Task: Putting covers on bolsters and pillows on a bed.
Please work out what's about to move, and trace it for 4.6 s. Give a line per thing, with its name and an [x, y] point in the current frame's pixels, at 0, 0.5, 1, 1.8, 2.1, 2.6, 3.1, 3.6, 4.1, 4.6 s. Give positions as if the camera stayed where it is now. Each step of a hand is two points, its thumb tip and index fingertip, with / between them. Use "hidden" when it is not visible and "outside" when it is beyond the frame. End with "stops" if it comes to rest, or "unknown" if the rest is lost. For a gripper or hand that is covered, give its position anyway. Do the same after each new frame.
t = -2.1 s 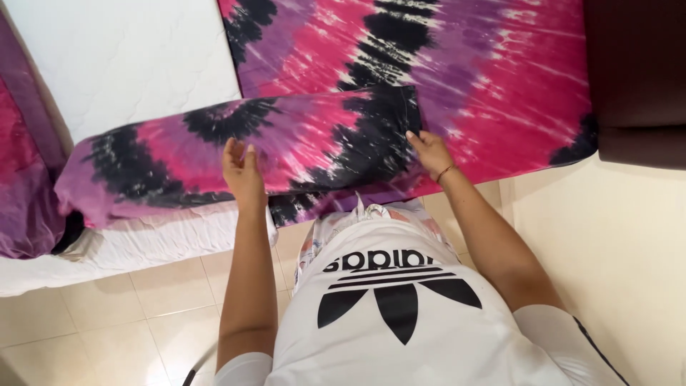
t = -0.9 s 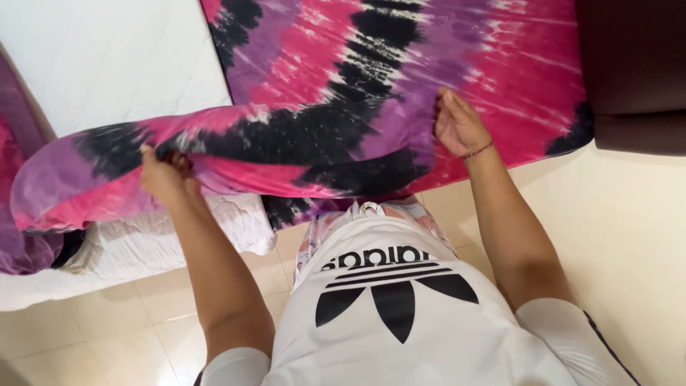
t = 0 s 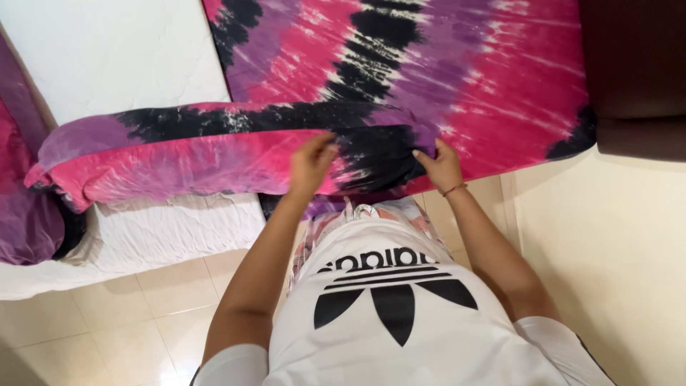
tie-dye bolster: [230, 152] [217, 150] [214, 152] [223, 153] [220, 154] [214, 158] [219, 152] [216, 152] stops
left hand: [334, 148]/[332, 136] [378, 149]/[381, 137] [376, 150]/[382, 152] [424, 136]/[423, 133] [405, 150]/[401, 148] [407, 161]/[403, 164] [404, 169]/[407, 166] [394, 149]/[411, 142] [389, 150]/[393, 151] [391, 153]/[393, 153]
right hand: [414, 152]/[415, 143] [395, 158]/[393, 150] [386, 142]/[385, 134] [512, 121]/[523, 119] [620, 148]/[624, 154] [471, 161]/[476, 153] [411, 169]/[409, 179] [436, 152]/[434, 162] [384, 168]/[376, 167] [407, 143]/[404, 141]

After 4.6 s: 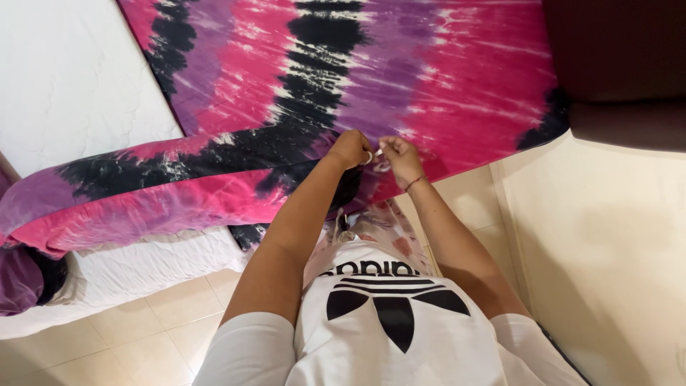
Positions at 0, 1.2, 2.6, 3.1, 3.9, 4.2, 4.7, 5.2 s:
tie-dye bolster: [184, 183] [182, 186] [155, 202] [169, 138] [236, 216] [216, 208] [210, 219] [213, 214]
left hand: [366, 157]/[368, 155] [364, 160]/[357, 159] [203, 214]/[214, 209] [204, 184]/[168, 181] [178, 256]/[170, 225] [173, 209]/[142, 193] [247, 192]/[217, 165] [279, 191]/[250, 161]
right hand: [382, 143]/[379, 140] [367, 158]/[363, 154] [315, 185]/[308, 142] [311, 224]/[303, 204] [396, 167]/[402, 168] [393, 174]/[392, 177] [362, 140]/[363, 138] [379, 148]/[378, 155]

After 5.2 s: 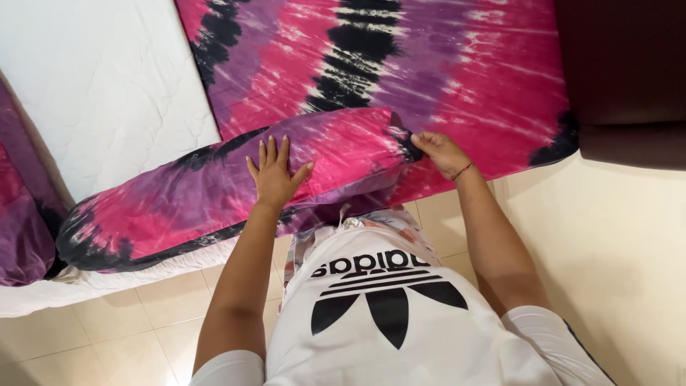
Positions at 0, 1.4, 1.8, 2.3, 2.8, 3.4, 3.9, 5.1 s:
tie-dye bolster: [244, 184] [229, 178] [232, 179] [233, 176] [233, 181] [229, 188] [232, 186] [231, 176]
left hand: [314, 168]/[287, 138] [365, 143]/[371, 142] [378, 132]/[381, 127] [398, 153]/[400, 144] [412, 150]/[416, 142] [381, 153]/[379, 154] [406, 158]/[406, 159] [402, 152]/[404, 148]
right hand: [412, 137]/[409, 145] [378, 156]/[380, 153] [401, 152]/[398, 150] [418, 146]/[417, 149] [442, 131]/[448, 123] [618, 142]/[625, 146] [474, 138]/[474, 134] [425, 148]/[423, 162]

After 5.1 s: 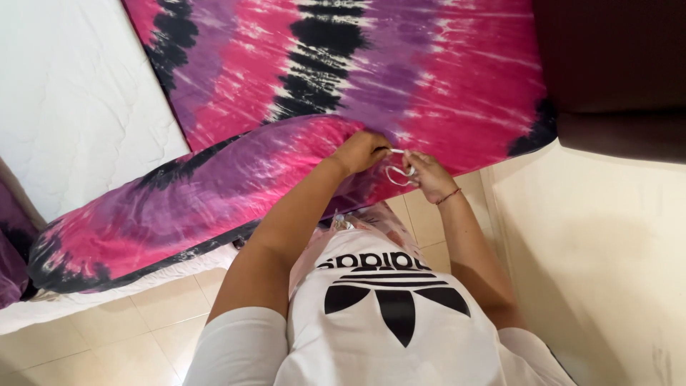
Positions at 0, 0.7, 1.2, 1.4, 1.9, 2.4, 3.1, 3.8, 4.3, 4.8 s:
tie-dye bolster: [211, 195] [213, 196] [214, 197] [212, 201] [213, 201] [210, 203] [213, 200] [216, 201] [218, 201] [209, 213]
left hand: [388, 154]/[390, 148] [384, 146]/[388, 135] [391, 143]/[389, 143] [385, 146]/[385, 137] [385, 144]/[384, 145] [380, 141]/[378, 142] [379, 138]/[377, 137] [383, 145]/[383, 151] [383, 148]/[381, 143] [377, 159]/[377, 139]
right hand: [411, 149]/[411, 163] [420, 136]/[416, 137] [418, 137]/[412, 148] [384, 160]/[380, 166] [391, 148]/[387, 149] [387, 152]/[391, 138] [383, 144]/[386, 140] [389, 147]/[387, 144] [392, 150]/[393, 149] [408, 126]/[407, 124]

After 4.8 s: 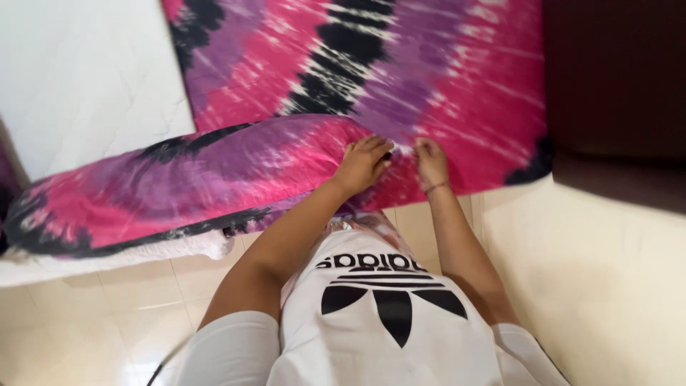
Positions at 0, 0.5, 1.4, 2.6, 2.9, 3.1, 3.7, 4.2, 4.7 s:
tie-dye bolster: [204, 182] [210, 171] [250, 188] outside outside outside outside outside hidden
left hand: [388, 163]/[391, 144] [287, 184]/[268, 156] [136, 208]/[97, 196] [102, 179]/[94, 182] [140, 192]/[141, 192] [169, 239]/[182, 238] [260, 358]/[261, 353] outside outside
right hand: [418, 142]/[417, 139] [321, 186]/[317, 152] [332, 175]/[350, 142] [57, 62]/[16, 15] [286, 189]/[270, 177] [366, 189]/[365, 185] [249, 207]/[246, 201] [330, 348]/[325, 343] outside

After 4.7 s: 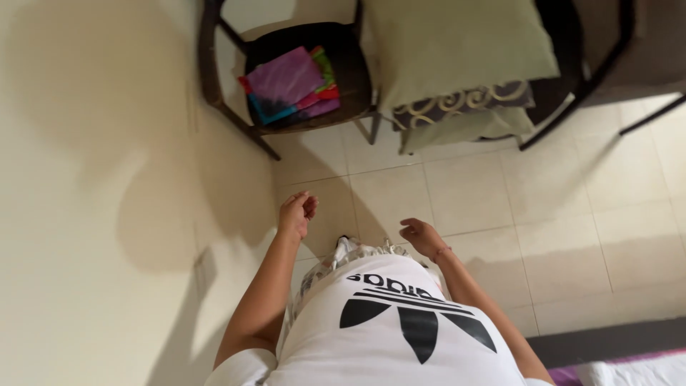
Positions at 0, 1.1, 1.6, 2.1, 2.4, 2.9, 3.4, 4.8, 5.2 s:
tie-dye pillowcase: [285, 80] [312, 80] [260, 37] [470, 56] outside outside outside outside outside
left hand: [306, 194]/[307, 193] [286, 175]/[290, 175] [292, 104]/[298, 104] [438, 157]/[450, 152] [528, 190]/[541, 185] [641, 224]/[643, 229] outside outside outside
right hand: [401, 232]/[401, 224] [336, 135]/[342, 124] [292, 141]/[291, 119] [450, 144]/[478, 136] [548, 194]/[580, 195] [668, 341]/[675, 347] outside outside outside

